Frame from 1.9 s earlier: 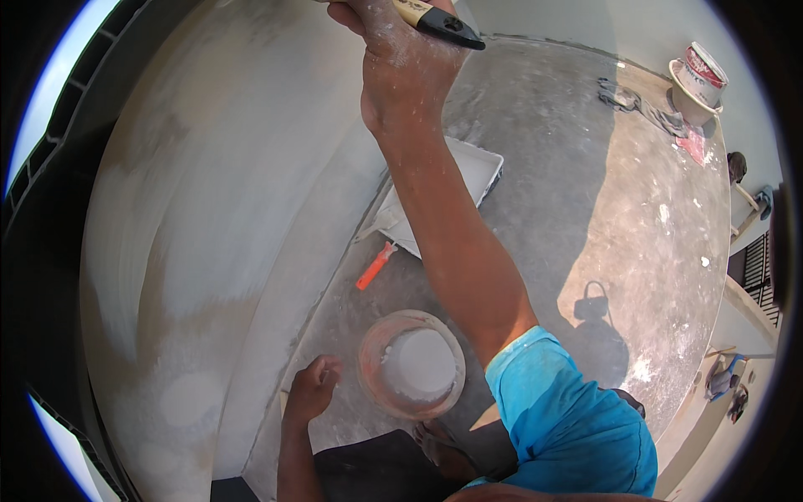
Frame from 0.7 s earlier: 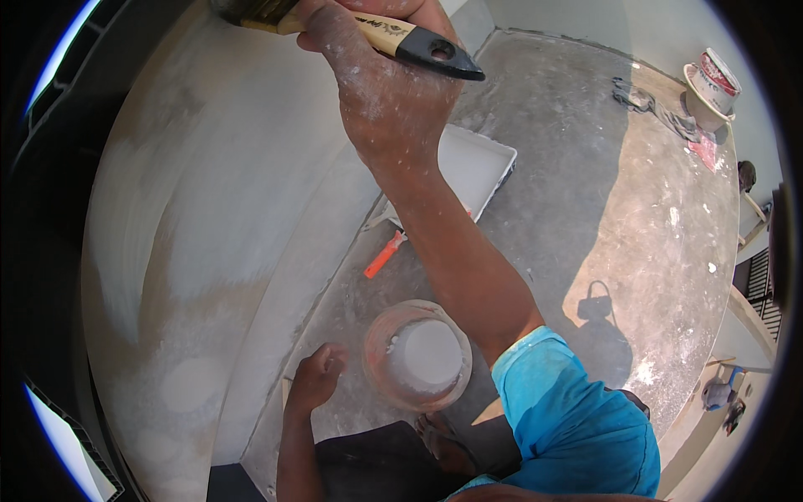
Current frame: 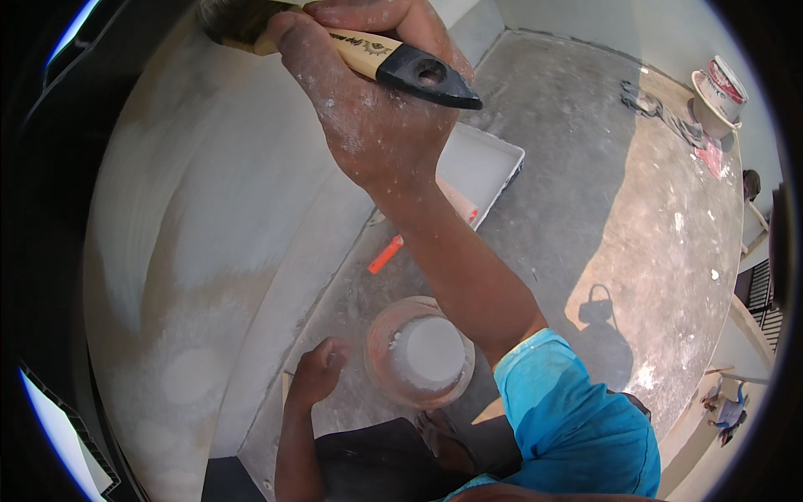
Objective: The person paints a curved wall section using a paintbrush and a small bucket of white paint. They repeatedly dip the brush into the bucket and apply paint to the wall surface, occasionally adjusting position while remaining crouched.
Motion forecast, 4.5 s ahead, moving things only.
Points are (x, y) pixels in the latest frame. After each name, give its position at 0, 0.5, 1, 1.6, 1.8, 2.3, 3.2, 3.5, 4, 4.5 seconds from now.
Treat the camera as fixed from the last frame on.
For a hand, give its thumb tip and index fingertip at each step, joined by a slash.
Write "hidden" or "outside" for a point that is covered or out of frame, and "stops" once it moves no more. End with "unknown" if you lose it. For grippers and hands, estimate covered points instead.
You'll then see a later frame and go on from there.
paintbrush with a black-tipped wooden handle: (329, 43) (309, 57) (287, 82) (249, 125) (235, 150) (245, 152) outside (384, 0) (335, 46) (278, 59)
right hand: (293, 30)/(319, 26) (259, 45)/(299, 37) (237, 77)/(273, 69) (199, 124)/(236, 115) (189, 152)/(220, 136) (200, 173)/(230, 147) outside outside (309, 57)/(307, 39) (236, 76)/(245, 63)

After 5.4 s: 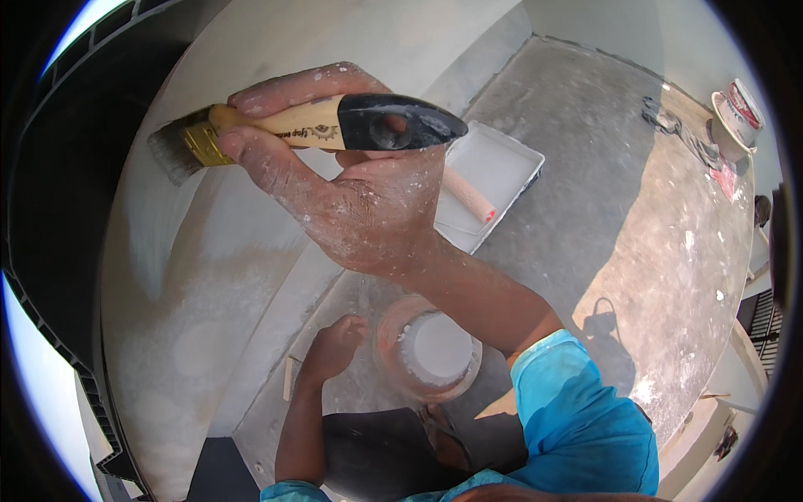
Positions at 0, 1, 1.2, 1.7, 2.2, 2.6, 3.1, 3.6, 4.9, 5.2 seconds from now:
paintbrush with a black-tipped wooden handle: (286, 127) (381, 53) (398, 43) (484, 2) (306, 171) (292, 209) (278, 152) (303, 129) (218, 282) (256, 211)
right hand: (227, 151)/(250, 113) outside (383, 49)/(384, 35) outside (274, 199)/(287, 174) (243, 224)/(264, 206) (229, 174)/(270, 151) (275, 112)/(304, 91) (188, 284)/(210, 288) (199, 268)/(222, 266)

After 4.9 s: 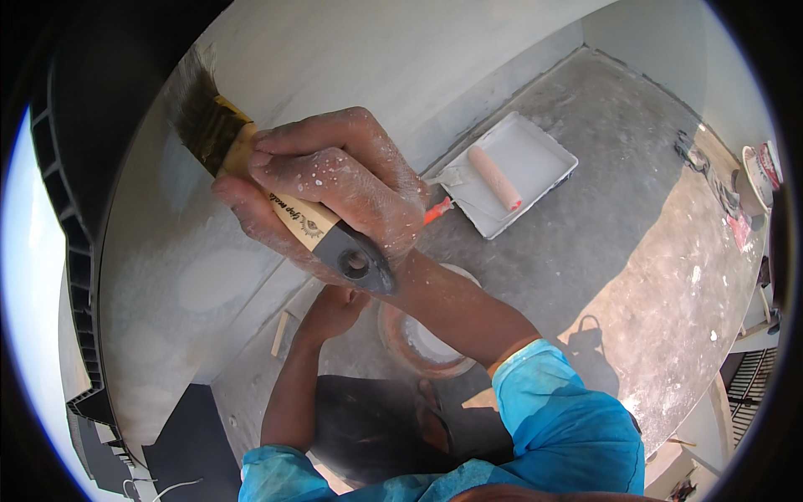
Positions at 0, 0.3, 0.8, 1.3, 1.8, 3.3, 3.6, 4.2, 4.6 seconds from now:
paintbrush with a black-tipped wooden handle: (271, 188) (344, 116) (363, 93) (250, 299) (253, 305) (472, 169) (395, 294) (435, 270) (425, 293)
left hand: (370, 293)/(367, 282) (371, 290)/(373, 278) (371, 290)/(375, 281) (366, 285)/(373, 272) (377, 294)/(380, 279) (380, 288)/(386, 278) (346, 301)/(350, 292) (360, 296)/(362, 301) (365, 290)/(374, 302)
right hand: (228, 188)/(264, 191) (250, 169)/(289, 165) (293, 116)/(327, 101) (241, 305)/(239, 299) (247, 302)/(237, 293) (437, 195)/(443, 181) (379, 311)/(380, 295) (436, 281)/(446, 268) (430, 298)/(428, 291)

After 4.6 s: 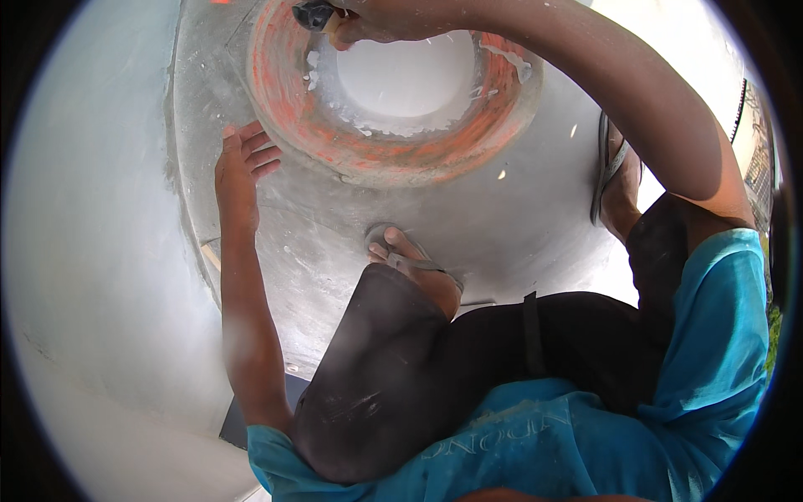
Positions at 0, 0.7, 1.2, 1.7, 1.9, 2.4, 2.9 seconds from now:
paintbrush with a black-tipped wooden handle: (334, 23) (373, 42) (427, 41) (482, 47) (415, 52) hidden hidden
left hand: (234, 121)/(266, 121) (241, 105)/(276, 95) (275, 201)/(307, 187) (292, 229)/(317, 216) (283, 229)/(304, 218) (285, 330)/(278, 307) (263, 277)/(252, 257)
right hand: (352, 23)/(337, 16) (358, 15)/(385, 2) unknown

